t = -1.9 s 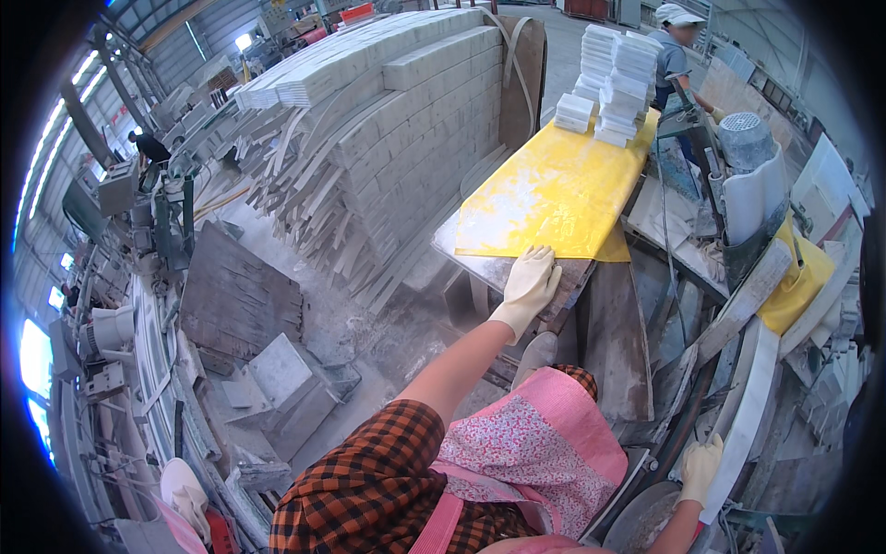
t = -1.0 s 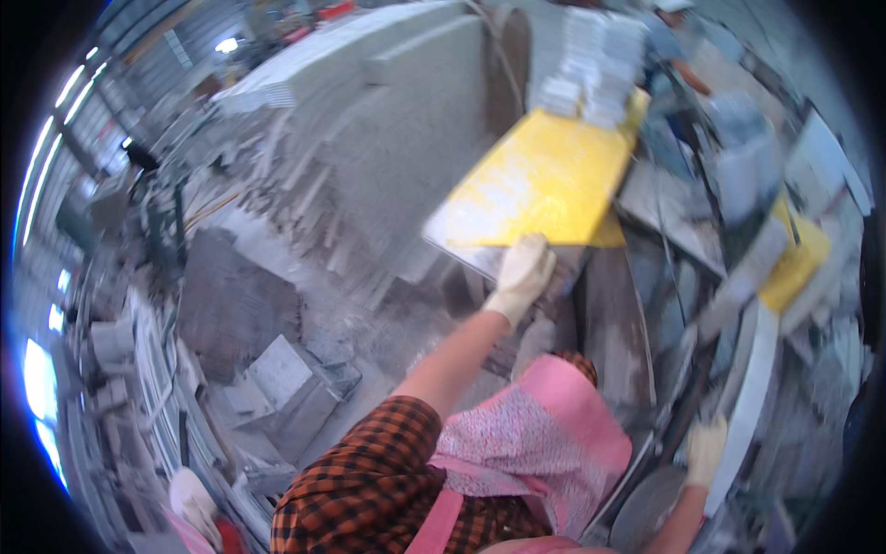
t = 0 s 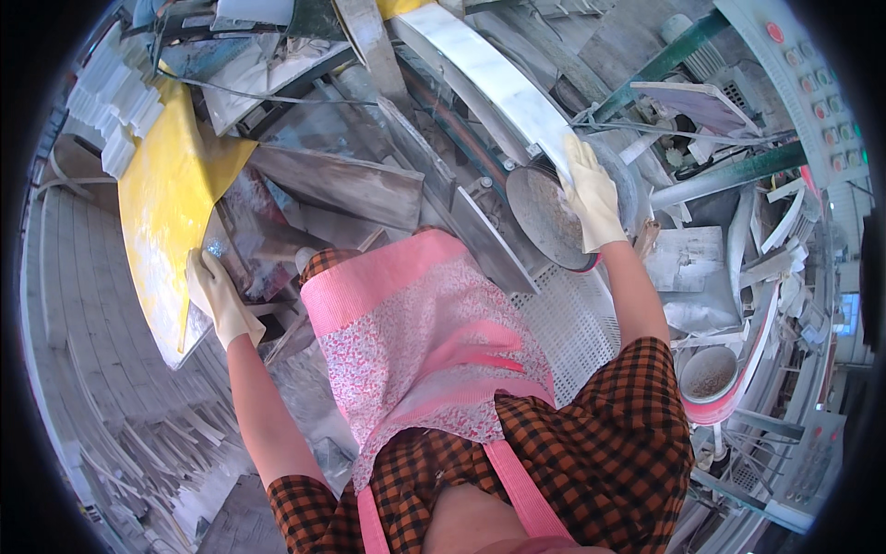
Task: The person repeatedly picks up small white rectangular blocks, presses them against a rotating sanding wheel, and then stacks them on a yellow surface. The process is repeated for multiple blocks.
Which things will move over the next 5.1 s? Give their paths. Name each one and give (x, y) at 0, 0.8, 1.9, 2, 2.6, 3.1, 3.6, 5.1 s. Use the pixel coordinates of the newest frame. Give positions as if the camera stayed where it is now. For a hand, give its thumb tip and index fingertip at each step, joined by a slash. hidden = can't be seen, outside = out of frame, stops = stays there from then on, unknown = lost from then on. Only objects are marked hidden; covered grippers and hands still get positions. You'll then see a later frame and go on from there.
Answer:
small white marble block: (565, 155) (546, 136) (191, 215) (183, 268) (174, 300) (169, 294) (169, 300) (182, 277)
small white marble block: hidden hidden hidden hidden (518, 99) (525, 109) (499, 79) (179, 273)
left hand: (204, 251)/(197, 249) (205, 251)/(197, 248) (233, 266)/(185, 262) (204, 270)/(186, 271) (190, 294)/(187, 292) (180, 287)/(178, 290) (182, 292)/(179, 297) (194, 261)/(182, 284)
right hand: (563, 177)/(569, 138) (546, 161)/(552, 112) (184, 216)/(187, 229) (176, 281)/(176, 286) (447, 98)/(438, 83) (517, 122)/(520, 85) (501, 101)/(496, 60) (210, 274)/(185, 233)

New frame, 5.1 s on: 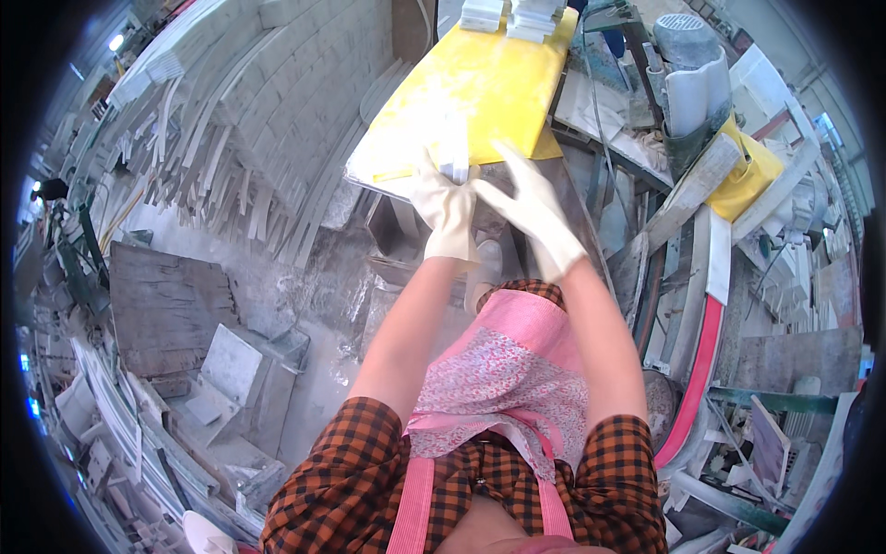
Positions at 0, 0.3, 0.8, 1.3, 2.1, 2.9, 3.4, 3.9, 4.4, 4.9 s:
left hand: (470, 158)/(431, 150) (461, 168)/(429, 168) (460, 162)/(439, 159) (460, 165)/(439, 155) (455, 165)/(438, 161) stops
right hand: (480, 187)/(497, 141) (673, 285)/(693, 267) (684, 338)/(708, 335) (674, 333)/(699, 311) (669, 329)/(675, 309) (668, 331)/(679, 310) (672, 329)/(682, 309) (676, 329)/(684, 308) (682, 330)/(686, 308) (663, 329)/(666, 319)

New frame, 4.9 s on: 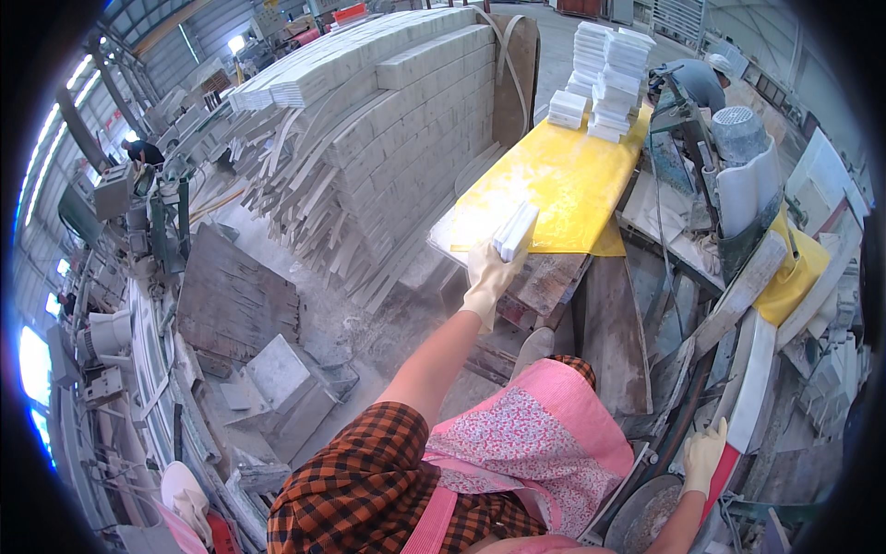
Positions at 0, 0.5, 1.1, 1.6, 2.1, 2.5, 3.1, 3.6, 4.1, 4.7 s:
left hand: (526, 251)/(508, 240) (524, 250)/(508, 240) (522, 251)/(507, 240) (523, 251)/(507, 239) (524, 251)/(507, 240) (524, 251)/(508, 238) (524, 252)/(509, 241) (523, 253)/(508, 239) (524, 252)/(508, 238) (506, 256)/(499, 249)
right hand: (694, 433)/(699, 423) (692, 438)/(697, 430) (695, 436)/(695, 444) (693, 437)/(695, 442) (693, 437)/(695, 442) (692, 437)/(695, 442) (690, 438)/(694, 442) (692, 438)/(695, 441) (691, 439)/(696, 441) (697, 428)/(703, 414)

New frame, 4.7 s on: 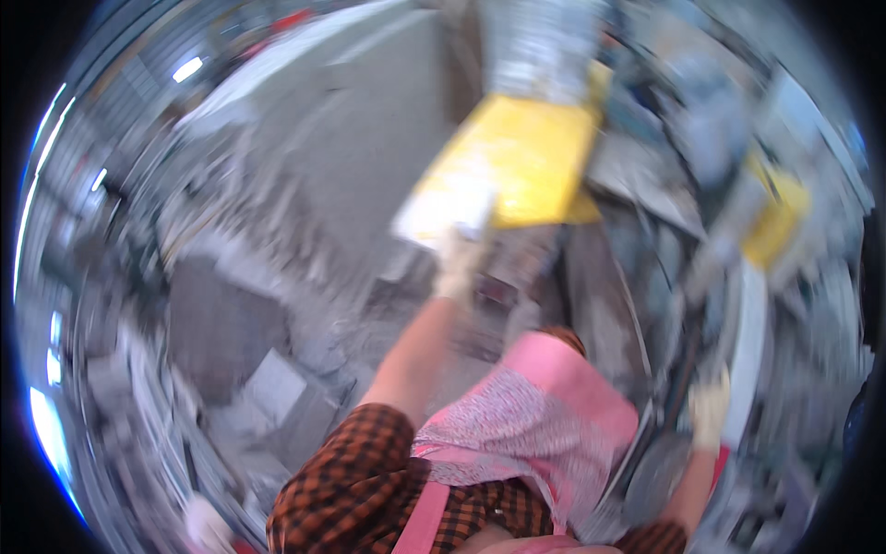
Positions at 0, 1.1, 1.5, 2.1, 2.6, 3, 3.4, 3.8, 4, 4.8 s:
small white marble block: (469, 208) (456, 192) (453, 194) (482, 203) (480, 204) (477, 199) (453, 196) (435, 205) (435, 203) (454, 191)
small white marble block: (482, 212) (464, 203) (462, 204) (494, 206) (491, 206) hidden hidden hidden hidden hidden
small white marble block: hidden (730, 412) (742, 377) (685, 231) (515, 199) (499, 204) (473, 210) (451, 219) (450, 218) (472, 207)
small white marble block: hidden hidden hidden hidden hidden hidden (742, 361) (736, 384) (733, 395) (716, 440)
left hand: (475, 235)/(466, 229) (476, 215)/(461, 205) (473, 217)/(457, 210) (503, 224)/(481, 209) (509, 258)/(460, 200) (514, 213)/(452, 203) (480, 224)/(434, 218) (462, 228)/(429, 218) (462, 230)/(429, 220) (482, 222)/(448, 210)
right hand: (698, 379)/(702, 364) (719, 420)/(745, 400) (727, 390)/(752, 365) (690, 230)/(686, 224) (483, 201)/(495, 196) (616, 257)/(625, 239) (745, 373)/(754, 368) (733, 291)/(751, 284) (727, 289)/(748, 280) (728, 409)/(749, 383)

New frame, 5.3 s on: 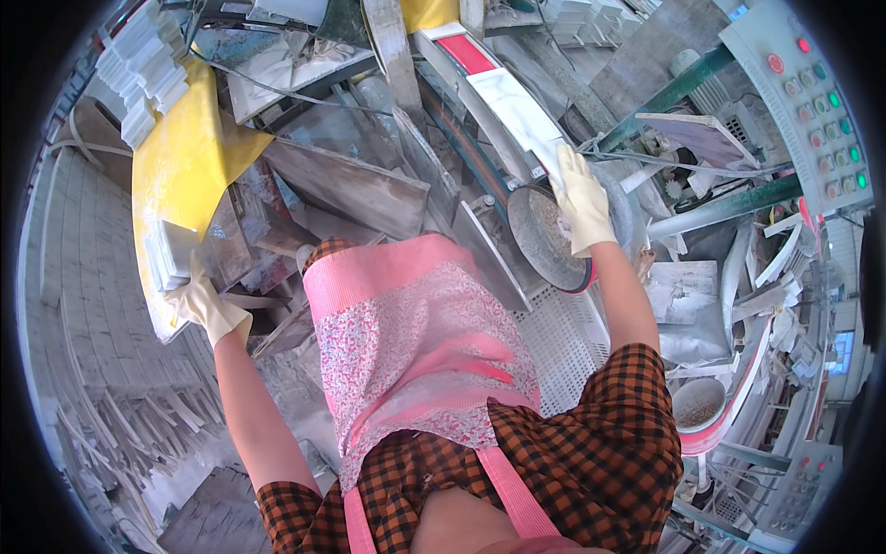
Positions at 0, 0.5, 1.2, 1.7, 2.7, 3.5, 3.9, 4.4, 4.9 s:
small white marble block: (158, 256) (158, 261) (181, 251) (172, 253) (166, 263) (174, 252) (179, 259) (170, 263) (178, 264)
small white marble block: (180, 249) (179, 253) (194, 238) (185, 235) hidden hidden hidden hidden hidden
small white marble block: (556, 161) (533, 133) (321, 88) (190, 227) (190, 243) (193, 227) hidden hidden hidden
small white marble block: (493, 87) (493, 87) (493, 87) (493, 87) (521, 78) (190, 225) (198, 232) (197, 236) (201, 244)
left hand: (192, 250)/(179, 275) (193, 256)/(176, 281) (216, 244)/(182, 273) (233, 248)/(172, 282) (217, 248)/(187, 281) (234, 239)/(169, 281) (231, 251)/(176, 288) (191, 272)/(161, 290) (208, 245)/(174, 241)
right hand: (553, 182)/(561, 145) (535, 152)/(535, 113) (324, 70)/(325, 76) (182, 267)/(192, 234) (513, 88)/(524, 92) (196, 244)/(200, 222) (232, 224)/(214, 217) (256, 198)/(244, 170) (273, 168)/(266, 156)

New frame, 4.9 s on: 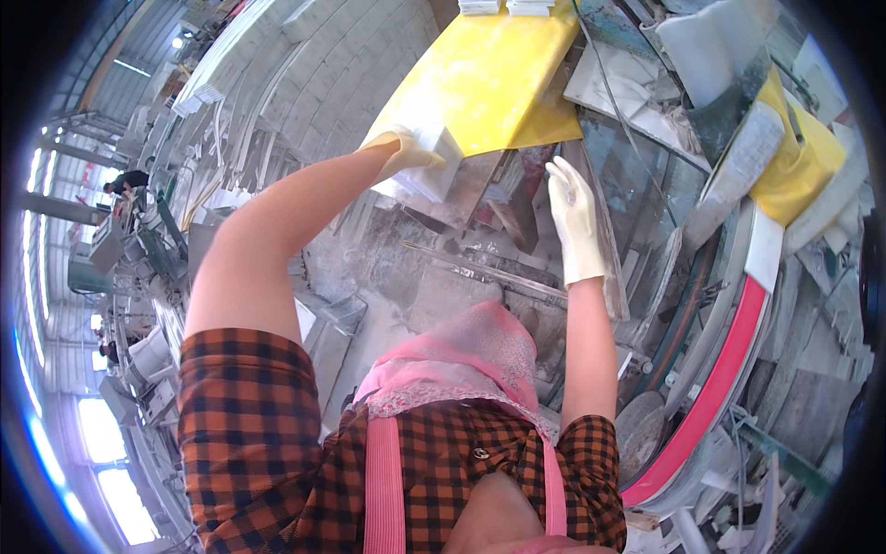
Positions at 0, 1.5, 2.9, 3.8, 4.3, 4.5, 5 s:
small white marble block: (413, 155) outside stops
left hand: (448, 170)/(429, 130) outside outside (461, 148)/(464, 138) (479, 164)/(471, 157) (494, 164)/(484, 153) (494, 183)/(483, 156)
right hand: (551, 177)/(556, 158) (472, 132)/(476, 104) (472, 131)/(475, 103) (676, 283)/(687, 257) (684, 355)/(689, 359) (686, 359)/(691, 359) (668, 375)/(679, 377)

